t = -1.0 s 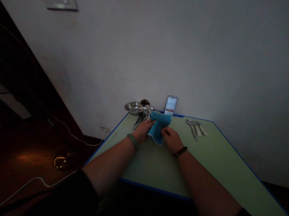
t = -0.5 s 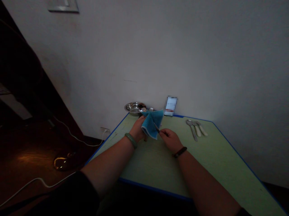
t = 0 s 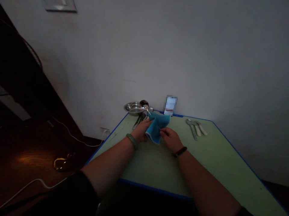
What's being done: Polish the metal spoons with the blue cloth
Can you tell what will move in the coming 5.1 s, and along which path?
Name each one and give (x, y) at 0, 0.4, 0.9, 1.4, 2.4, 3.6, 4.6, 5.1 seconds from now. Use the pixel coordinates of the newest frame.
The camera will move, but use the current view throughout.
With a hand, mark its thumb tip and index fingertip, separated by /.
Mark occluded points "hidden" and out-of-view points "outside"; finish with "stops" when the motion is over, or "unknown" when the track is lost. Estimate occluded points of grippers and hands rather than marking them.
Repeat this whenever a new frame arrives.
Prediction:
blue cloth: (157, 127) (158, 130) (158, 136) (157, 143) (154, 131) (153, 124) (152, 119) (146, 118)
large round metal spoon: (151, 117) (153, 116) (162, 118) (168, 124) (176, 122) (158, 124) (157, 125) (155, 123)
left hand: (157, 121)/(159, 119) (160, 126)/(162, 124) (160, 130)/(163, 130) (161, 136)/(163, 138) (155, 123)/(158, 124) (154, 119)/(154, 118) (152, 119)/(153, 119) (145, 113)/(146, 112)
right hand: (160, 132)/(159, 133) (161, 132)/(163, 132) (173, 124)/(170, 123) (164, 127)/(162, 126) (175, 122)/(172, 123) (161, 131)/(157, 130) (161, 131)/(158, 132) (163, 129)/(162, 131)

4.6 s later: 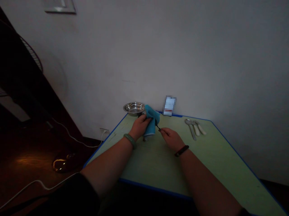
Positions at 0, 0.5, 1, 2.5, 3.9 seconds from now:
blue cloth: (151, 119) (146, 118) (149, 120) (146, 124) (149, 125)
large round metal spoon: (157, 125) (154, 123) (165, 121) (155, 123) (155, 121)
left hand: (152, 119)/(153, 119) (145, 113)/(145, 112) (150, 117)/(151, 114) (144, 113)/(150, 112) (146, 114)/(152, 115)
right hand: (161, 131)/(157, 132) (163, 129)/(161, 131) (176, 121)/(175, 122) (164, 129)/(163, 133) (161, 131)/(158, 130)

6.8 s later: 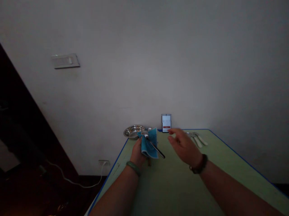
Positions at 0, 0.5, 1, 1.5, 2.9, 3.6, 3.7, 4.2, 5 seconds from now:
large round metal spoon: (154, 146) (155, 147) (156, 147) (155, 148) (154, 145) (156, 141) (156, 141) (156, 143) (159, 144)
right hand: (169, 139)/(167, 134) (161, 159)/(159, 158) (163, 159)/(160, 158) (163, 160)/(159, 156) (164, 153)/(162, 156) (165, 151)/(163, 154) (165, 150)/(164, 154) (166, 150)/(166, 155) (172, 149)/(172, 153)

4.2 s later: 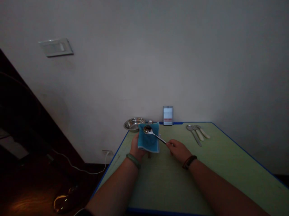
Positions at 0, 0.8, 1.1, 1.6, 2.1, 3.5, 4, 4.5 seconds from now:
large round metal spoon: (157, 136) (160, 137) (162, 137) (164, 139) (174, 134) (195, 132) stops
right hand: (167, 143)/(167, 148) (173, 142)/(173, 146) (176, 141)/(176, 145) (177, 144)/(177, 148) (184, 139)/(182, 142) (205, 141)/(201, 141) (204, 142)/(200, 143) (203, 139)/(201, 142)

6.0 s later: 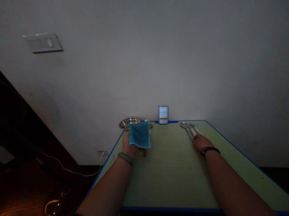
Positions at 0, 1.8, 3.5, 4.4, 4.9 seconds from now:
slender metal spoon: hidden (148, 130) (153, 132) (159, 129) (154, 131)
left hand: (135, 127)/(142, 123) (130, 128)/(132, 126) (132, 128)/(136, 127) (135, 129)/(140, 127) (136, 129)/(141, 127)
right hand: (194, 140)/(193, 139) (147, 138)/(149, 138) (155, 136)/(154, 138) (165, 135)/(163, 136) (161, 136)/(162, 138)

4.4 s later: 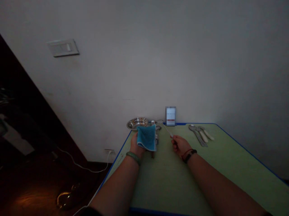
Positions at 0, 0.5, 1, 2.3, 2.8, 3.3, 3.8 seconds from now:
blue cloth: (147, 137) (147, 138) (148, 138) (150, 133) (150, 132) (149, 137) (148, 133)
slender metal spoon: (167, 130) (162, 132) (160, 133) (160, 135) (161, 131) (160, 134) (159, 136)
right hand: (173, 137)/(171, 138) (169, 138)/(170, 140) (168, 139)/(168, 141) (169, 138)/(168, 141) (171, 135)/(168, 133) (168, 139)/(165, 135) (165, 141)/(161, 137)

